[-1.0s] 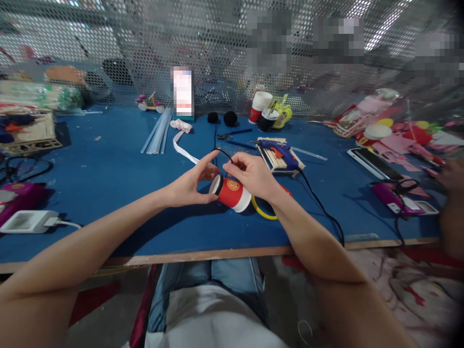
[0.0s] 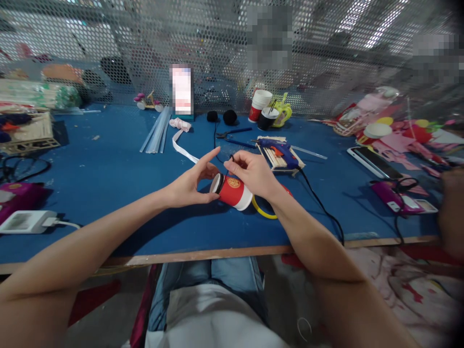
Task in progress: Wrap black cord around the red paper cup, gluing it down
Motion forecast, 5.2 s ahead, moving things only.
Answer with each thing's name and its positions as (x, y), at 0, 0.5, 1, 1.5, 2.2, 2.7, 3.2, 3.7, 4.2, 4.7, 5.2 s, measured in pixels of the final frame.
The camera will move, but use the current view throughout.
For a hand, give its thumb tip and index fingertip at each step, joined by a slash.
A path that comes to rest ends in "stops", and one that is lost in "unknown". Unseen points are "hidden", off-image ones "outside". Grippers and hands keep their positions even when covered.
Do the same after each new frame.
red paper cup: (233, 192) (234, 194) (232, 196) (231, 196) (223, 195) (224, 195) (228, 194) (234, 199) (232, 196) (231, 191) (226, 183)
black cord: (231, 158) (226, 163) (223, 169) (224, 166) (222, 165) (223, 169) (221, 169) (213, 169) (208, 175) (206, 171) (200, 164)
blue hot glue gun: (281, 151) (281, 151) (281, 151) (281, 151) (281, 151) (281, 151) (281, 151) (281, 151) (281, 151) (280, 143) (264, 145)
left hand: (218, 199)/(221, 148) (218, 200)/(224, 151) (214, 202)/(225, 153) (220, 201)/(223, 157) (222, 200)/(223, 153) (220, 196)/(222, 153) (219, 193)/(221, 155) (222, 201)/(227, 178) (220, 199)/(219, 149) (217, 195)/(217, 148) (214, 188)/(209, 141)
right hand: (224, 162)/(236, 170) (222, 167)/(233, 173) (223, 170)/(229, 175) (223, 169)/(232, 175) (220, 172)/(224, 178) (220, 172)/(223, 177) (224, 166)/(227, 172) (201, 136)/(208, 144) (276, 133)/(276, 139) (283, 155)/(287, 148) (255, 164)/(258, 167)

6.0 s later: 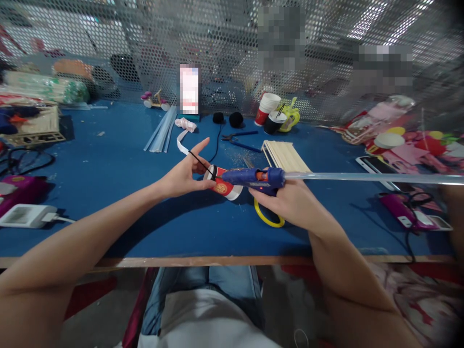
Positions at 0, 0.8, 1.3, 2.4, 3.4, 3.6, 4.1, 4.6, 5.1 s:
blue hot glue gun: (257, 178) (256, 182) (261, 176) (264, 176) (264, 175) (264, 174) (261, 169) (290, 136) (283, 150)
left hand: (215, 186)/(208, 140) (214, 187)/(211, 139) (213, 192)/(215, 139) (213, 194)/(219, 141) (214, 194)/(219, 141) (213, 195)/(220, 142) (211, 195)/(217, 142) stops
right hand: (252, 188)/(253, 192) (255, 189)/(252, 191) (257, 184)/(256, 185) (258, 184)/(256, 190) (257, 185)/(254, 190) (258, 181)/(255, 189) (252, 180)/(261, 186) (282, 146)/(289, 156) (283, 153)/(294, 157)

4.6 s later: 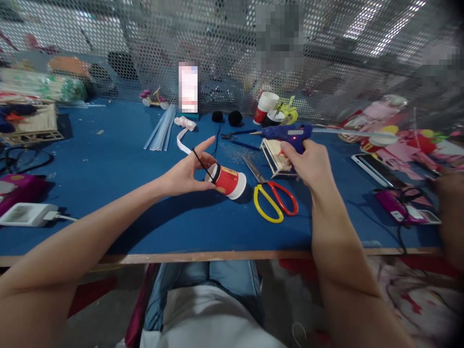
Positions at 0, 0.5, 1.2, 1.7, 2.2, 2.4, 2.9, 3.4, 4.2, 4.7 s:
red paper cup: (228, 181) (229, 182) (231, 193) (233, 193) (234, 194) (235, 194) (234, 195) (232, 195) (222, 194) (224, 193)
black cord: (203, 164) (204, 165) (211, 159) (231, 161) (230, 164) (229, 165) (228, 166) (227, 167) (223, 171) (223, 173)
blue hot glue gun: (289, 134) (282, 148) (289, 155) stops
left hand: (214, 189)/(215, 137) (215, 190)/(217, 137) (219, 195)/(222, 142) (218, 199)/(224, 146) (219, 201)/(227, 149) (219, 200)/(228, 149) (219, 202)/(230, 150) (217, 201)/(228, 152) (228, 203)/(223, 156) (227, 203)/(227, 154)
right hand: (281, 144)/(288, 154) (281, 151)/(292, 155) (213, 168)/(216, 176) (233, 164)/(239, 169) (230, 165)/(237, 169) (229, 165)/(236, 170) (226, 169)/(233, 175) (228, 169)/(234, 174) (223, 175)/(225, 176) (225, 172)/(227, 176)

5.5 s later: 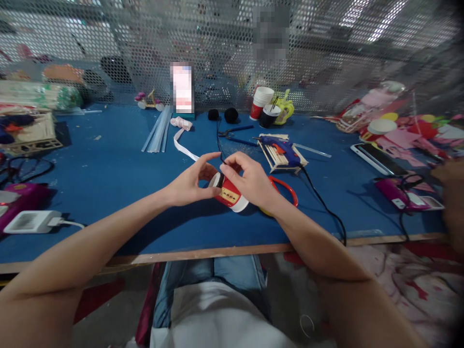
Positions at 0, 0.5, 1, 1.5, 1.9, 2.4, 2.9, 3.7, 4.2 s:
red paper cup: (230, 192) (239, 205) (228, 183) stops
blue hot glue gun: (284, 149) (284, 149) (281, 144) (281, 131) (262, 155) (257, 166) (256, 167) (261, 166) (263, 168)
left hand: (220, 191)/(223, 154) (226, 207)/(236, 180) (218, 187)/(221, 159) (217, 187)/(219, 157) (214, 182)/(215, 157) (215, 179)/(212, 156) (214, 181)/(213, 155) (212, 187)/(219, 154) (212, 188)/(222, 154)
right hand: (223, 166)/(227, 171) (225, 161)/(230, 169) (284, 151)/(288, 156) (278, 151)/(282, 143) (252, 172)/(256, 174) (251, 178)/(259, 185) (252, 179)/(255, 186) (256, 177)/(260, 187) (256, 179)/(263, 188)

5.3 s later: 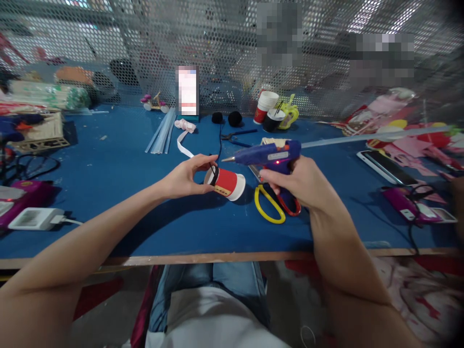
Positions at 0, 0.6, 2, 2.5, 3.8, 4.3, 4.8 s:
red paper cup: (227, 183) (227, 184) (234, 193) (236, 196) (235, 199) (232, 203) (229, 206)
black cord: (216, 170) (216, 170) (231, 157) (231, 160) (228, 169) (226, 168) (223, 170)
blue hot glue gun: (273, 155) (282, 143) (288, 154) stops
left hand: (213, 189)/(221, 157) (214, 190)/(221, 157) (220, 200)/(224, 150) (222, 203)/(229, 159) (219, 205)/(231, 168) (226, 204)/(227, 170) (225, 198)/(223, 175)
right hand: (260, 172)/(267, 178) (280, 146)/(288, 155) (226, 166)/(234, 171) (227, 167)/(237, 174) (228, 173)/(235, 179) (225, 179)/(233, 182) (223, 183)/(225, 186)

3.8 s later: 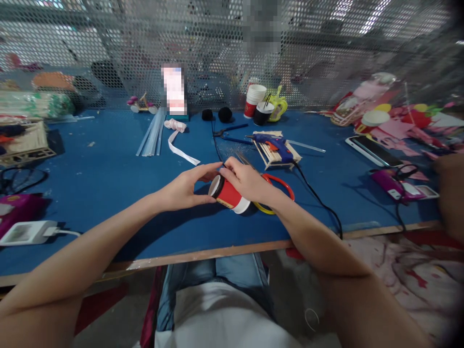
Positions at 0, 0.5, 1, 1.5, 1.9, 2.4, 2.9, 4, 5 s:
red paper cup: (230, 194) (227, 199) (224, 202) (226, 194) (212, 170) (211, 161) (213, 162) (228, 186) (227, 190)
black cord: (220, 165) (218, 165) (215, 167) (215, 173) (199, 158) (195, 157) (199, 157) (217, 168) (211, 169)
left hand: (214, 201)/(224, 164) (220, 200)/(220, 167) (219, 194)/(217, 172) (217, 190)/(215, 168) (201, 164)/(199, 146) (199, 157)/(194, 142) (203, 163)/(193, 145) (216, 187)/(214, 161) (215, 195)/(216, 144)
right hand: (220, 169)/(228, 175) (218, 176)/(226, 178) (217, 180)/(219, 182) (228, 161)/(229, 166) (225, 189)/(224, 185) (233, 175)/(236, 181) (243, 166)/(241, 183) (249, 145)/(242, 150) unknown

